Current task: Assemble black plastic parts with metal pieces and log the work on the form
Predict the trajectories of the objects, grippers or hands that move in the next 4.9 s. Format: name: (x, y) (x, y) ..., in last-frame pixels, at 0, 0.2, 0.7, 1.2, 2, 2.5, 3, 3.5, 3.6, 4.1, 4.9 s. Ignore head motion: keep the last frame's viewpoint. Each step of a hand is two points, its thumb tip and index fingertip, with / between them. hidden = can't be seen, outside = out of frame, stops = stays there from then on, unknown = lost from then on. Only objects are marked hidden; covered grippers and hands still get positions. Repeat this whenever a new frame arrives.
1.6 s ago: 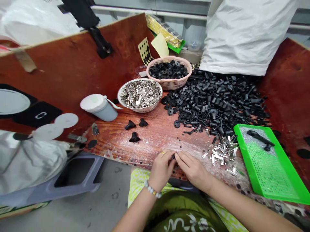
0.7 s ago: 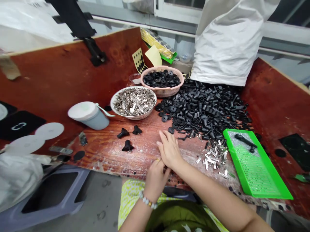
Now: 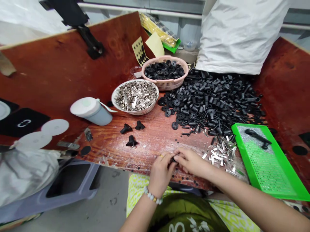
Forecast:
black plastic sleeve: (173, 159) (172, 159) (171, 156) (162, 148) stops
black plastic disc: (175, 125) (175, 125) (175, 125) (175, 125) (175, 125) (175, 125) (177, 131) (179, 160) (178, 160) (181, 159) (184, 159)
thin metal strip: hidden hidden hidden hidden hidden (192, 148) (189, 152) (189, 152) (189, 150) (193, 155) (193, 160)
left hand: (173, 162)/(177, 156) (173, 162)/(177, 156) (172, 159)/(174, 155) (163, 152)/(160, 145) (185, 140)/(188, 135) (181, 161)/(184, 156) (176, 167)/(176, 160) (181, 166)/(178, 155) (181, 165)/(178, 154) (181, 163)/(182, 160) (184, 168)/(182, 152)
right hand: (175, 158)/(173, 158) (175, 158)/(171, 160) (195, 143)/(192, 137) (200, 132)/(198, 133) (198, 132)/(197, 132) (192, 144)/(190, 144) (178, 136)/(178, 131) (194, 154)/(193, 151) (191, 151)/(191, 150) (196, 151)/(192, 147) (197, 160)/(193, 158)

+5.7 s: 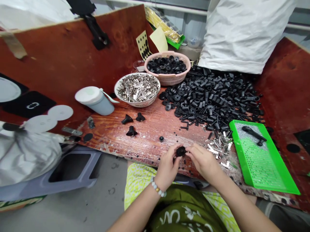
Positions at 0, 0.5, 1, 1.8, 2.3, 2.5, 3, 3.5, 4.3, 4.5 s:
right hand: (188, 154)/(184, 153) (187, 150)/(182, 149) (186, 149)/(183, 148) (189, 147)/(192, 154) (188, 146)/(190, 155) (187, 148)/(188, 153) (184, 150)/(185, 156) (188, 153)/(184, 153) (185, 152)/(180, 152) (184, 152)/(181, 151)

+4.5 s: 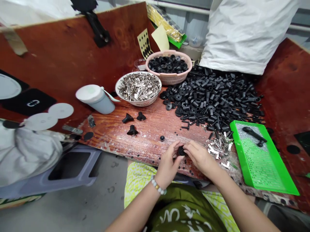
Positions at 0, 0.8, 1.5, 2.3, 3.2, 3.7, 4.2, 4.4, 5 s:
black plastic sleeve: (162, 138) (162, 138) (162, 138) (162, 138) (162, 138) (162, 138) (165, 140) (173, 147) (173, 147)
black plastic disc: (181, 151) (182, 150) (182, 152) (184, 153) (190, 149) (195, 146) (189, 141) (188, 142) (186, 144)
thin metal strip: hidden hidden hidden hidden hidden (190, 150) (184, 144) (183, 146) (181, 146)
left hand: (181, 156)/(180, 142) (181, 156)/(184, 143) (181, 158)/(185, 144) (184, 158)/(185, 144) (187, 157)/(188, 144) (169, 153)/(166, 144) (167, 144)/(167, 139) (174, 148)/(174, 144) (176, 150)/(174, 146)
right hand: (185, 151)/(182, 151) (187, 152)/(184, 151) (188, 156)/(184, 154) (191, 155)/(187, 153) (192, 149)/(189, 148) (196, 146)/(195, 145) (192, 140)/(190, 139) (190, 142)/(189, 141) (189, 143)/(188, 144)

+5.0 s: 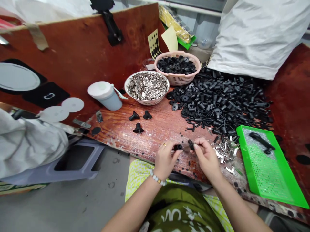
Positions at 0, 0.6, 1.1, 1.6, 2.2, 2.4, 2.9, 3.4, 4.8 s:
black plastic disc: (191, 145) (185, 146) (184, 146) (184, 146) (184, 148) stops
right hand: (194, 145)/(193, 146) (191, 148)/(189, 148) (189, 146)/(188, 147) (187, 147)/(186, 144) (186, 155)/(182, 142) (185, 155)/(182, 142) (183, 156)/(180, 144) (183, 146)/(185, 150) (183, 155)/(180, 142)

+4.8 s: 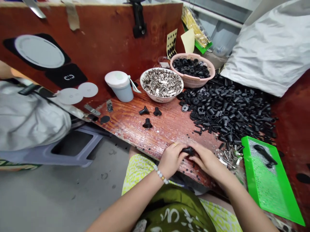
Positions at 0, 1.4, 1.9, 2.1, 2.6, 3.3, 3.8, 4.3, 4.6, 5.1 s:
black plastic sleeve: (186, 150) (158, 118) stops
black plastic disc: (191, 151) (162, 117) stops
black plastic disc: (193, 116) (195, 114) (185, 143) (182, 145) stops
black plastic sleeve: hidden hidden hidden hidden hidden (203, 132) (193, 157) stops
thin dark strip: hidden hidden hidden hidden hidden (210, 152) (208, 158) (205, 160) hidden hidden
left hand: (186, 152)/(189, 148) (178, 145)/(180, 140) (183, 144)/(185, 140) (178, 145)/(183, 144) (178, 148)/(182, 140) (203, 138)/(205, 134) (192, 160)/(196, 156) stops
right hand: (190, 157)/(187, 144) (193, 116)/(196, 113) (185, 149)/(184, 140) (202, 139)/(199, 135) (209, 133)/(207, 133) (212, 157)/(211, 153) (213, 164)/(212, 161) (209, 165)/(203, 158) (200, 163)/(194, 157) (198, 163)/(192, 157)

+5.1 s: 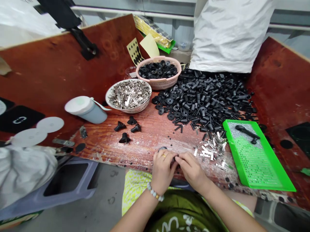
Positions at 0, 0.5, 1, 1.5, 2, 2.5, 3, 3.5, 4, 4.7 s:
right hand: (180, 164)/(173, 159) (181, 159)/(175, 157) (181, 165)/(173, 158) (184, 165)/(175, 157) (185, 163)/(176, 155) (181, 160)/(176, 159) (183, 162)/(177, 159) (186, 162)/(181, 157) (183, 161)/(178, 158) (182, 164)/(175, 155)

